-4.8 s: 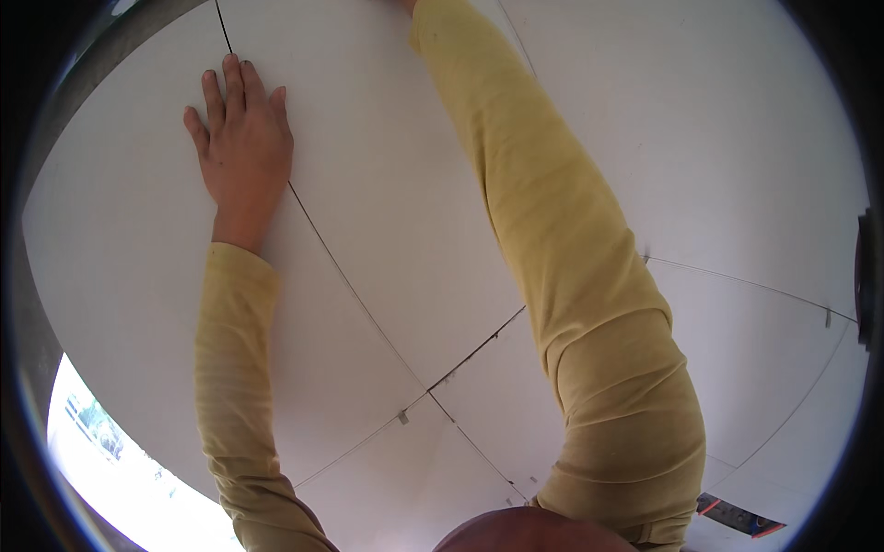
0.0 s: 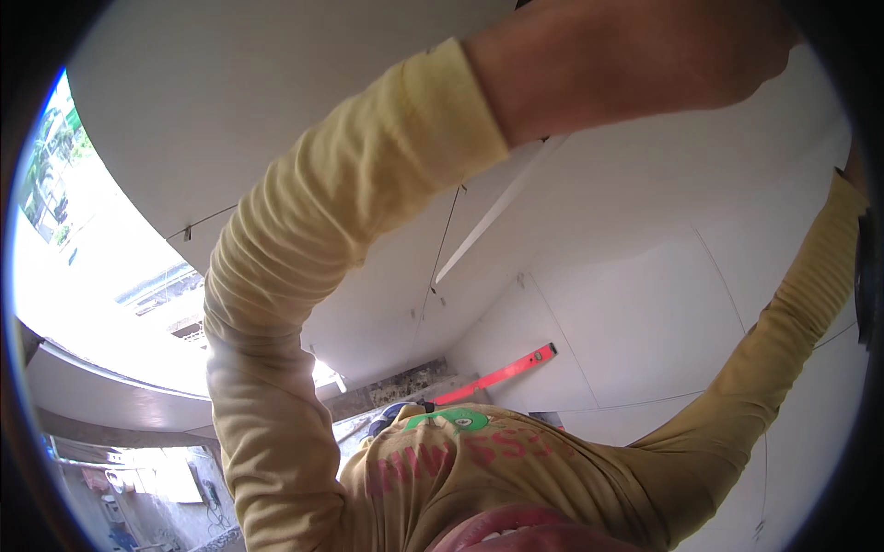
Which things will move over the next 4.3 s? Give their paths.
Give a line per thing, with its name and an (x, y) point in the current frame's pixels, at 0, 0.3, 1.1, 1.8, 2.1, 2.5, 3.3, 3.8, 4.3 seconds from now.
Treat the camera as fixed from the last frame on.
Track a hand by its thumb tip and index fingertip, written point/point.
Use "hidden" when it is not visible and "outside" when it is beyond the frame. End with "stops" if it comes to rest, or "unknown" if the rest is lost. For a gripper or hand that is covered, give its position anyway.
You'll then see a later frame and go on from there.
large white ceramic tile: hidden (700, 198) (435, 363) (413, 379) (396, 397) (394, 401) (396, 403) (402, 403) (391, 406)
dark gray lump of mortar: hidden hidden hidden hidden hidden hidden hidden (513, 148) (485, 136)

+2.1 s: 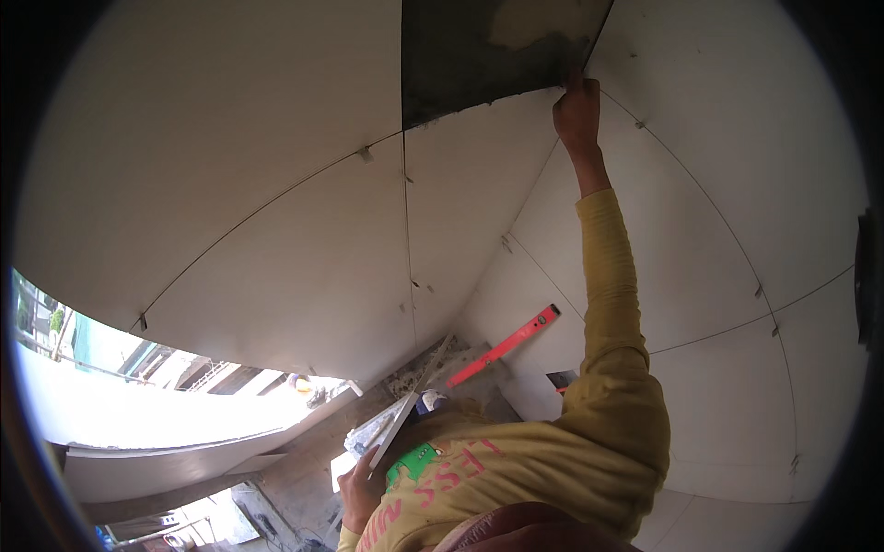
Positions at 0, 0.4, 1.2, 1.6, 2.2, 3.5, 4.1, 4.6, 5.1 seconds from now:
large white ceramic tile: (403, 411) (403, 415) (405, 416) (411, 415) (401, 420) (418, 411) (418, 417) (405, 441) (397, 475)
dark gray lump of mortar: hidden hidden hidden (456, 125) (418, 121) (460, 167) (474, 199) (413, 296) (305, 411)
left hand: (382, 463)/(374, 449) (378, 464)/(372, 449) (376, 468)/(369, 452) (378, 470)/(372, 454) (379, 468)/(372, 453) (389, 467)/(383, 447) (396, 465)/(390, 445) (411, 478)/(403, 456) (430, 460)/(423, 452)
right hand: (570, 94)/(565, 72) (540, 105)/(540, 79) (452, 133)/(470, 86) (463, 130)/(466, 97) (399, 137)/(412, 83) (449, 151)/(435, 113) (477, 172)/(456, 185) (400, 282)/(400, 287) (301, 416)/(306, 416)

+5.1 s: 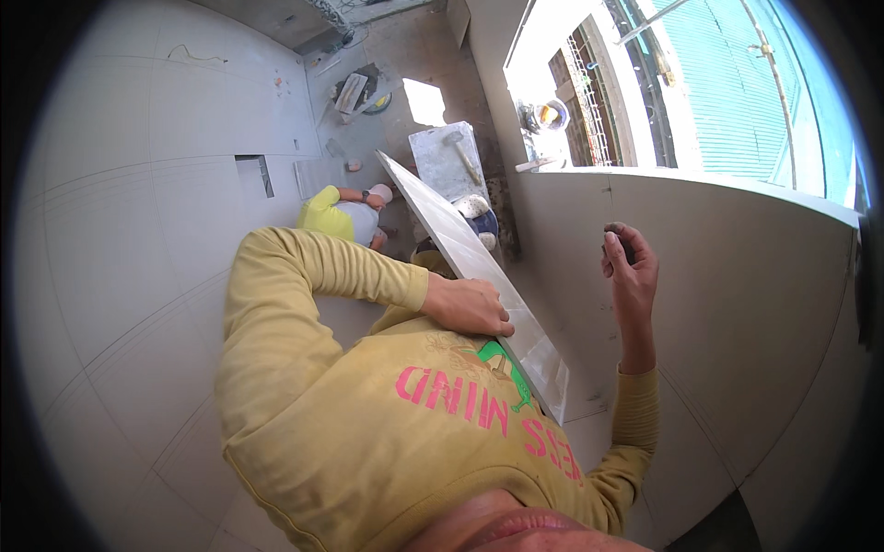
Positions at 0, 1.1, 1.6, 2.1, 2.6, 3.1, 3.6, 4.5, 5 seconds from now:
large white ceramic tile: (477, 276) (494, 284) (552, 318) (559, 309) (559, 320) (568, 325) (554, 326) (550, 353) (555, 358)
dark gray lump of mortar: (620, 243) (719, 284) hidden hidden hidden hidden hidden hidden hidden
left hand: (488, 333)/(498, 327) (480, 321)/(501, 316) (507, 278)/(521, 271) (528, 266)/(534, 250) (556, 290)/(561, 277) (562, 301)/(565, 285) (535, 294)/(544, 280) (533, 319)/(541, 302) (534, 316)/(541, 301)
right hand: (618, 234)/(610, 233) (699, 291)/(706, 292) (598, 478)/(601, 480) (526, 328)/(527, 331) (483, 283)/(484, 283) (458, 264)/(448, 253) (438, 276)/(439, 266) (461, 314)/(459, 299) (493, 317)/(499, 321)

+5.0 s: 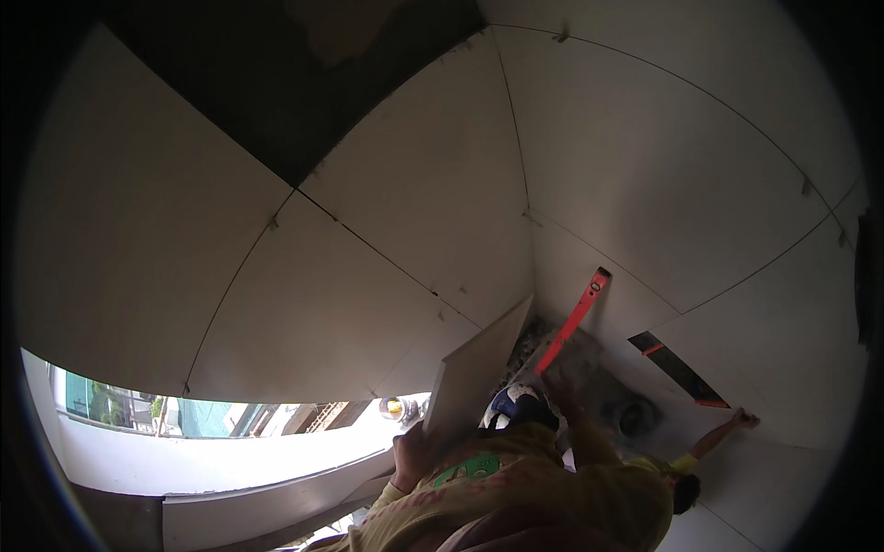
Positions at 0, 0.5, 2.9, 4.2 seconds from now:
large white ceramic tile: (474, 379) (444, 395) (233, 68) (418, 379)
left hand: (441, 440)/(431, 439) (405, 444)/(397, 446) unknown
right hand: (543, 384)/(547, 371) (516, 343)/(506, 335) unknown

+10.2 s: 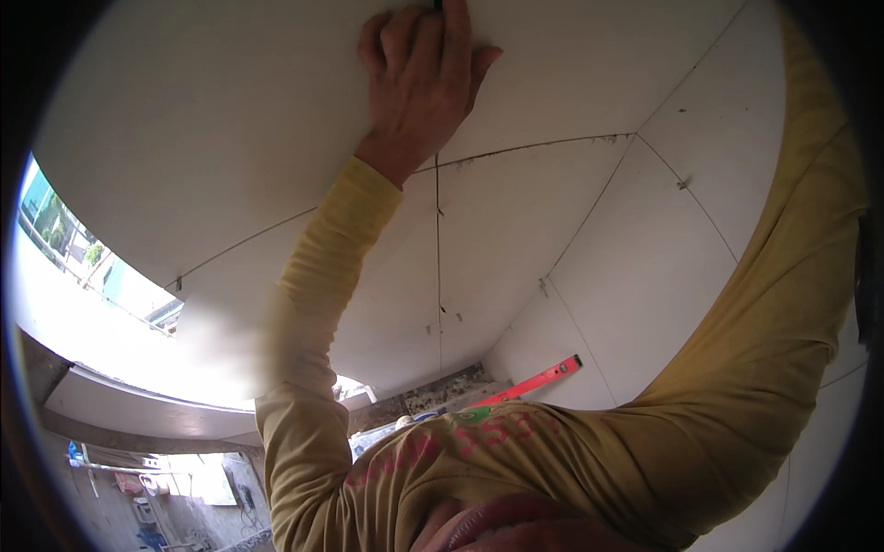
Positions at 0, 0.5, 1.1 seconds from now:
large white ceramic tile: (566, 62) outside outside
left hand: (494, 48)/outside (479, 64)/(435, 7) (448, 75)/(420, 25)

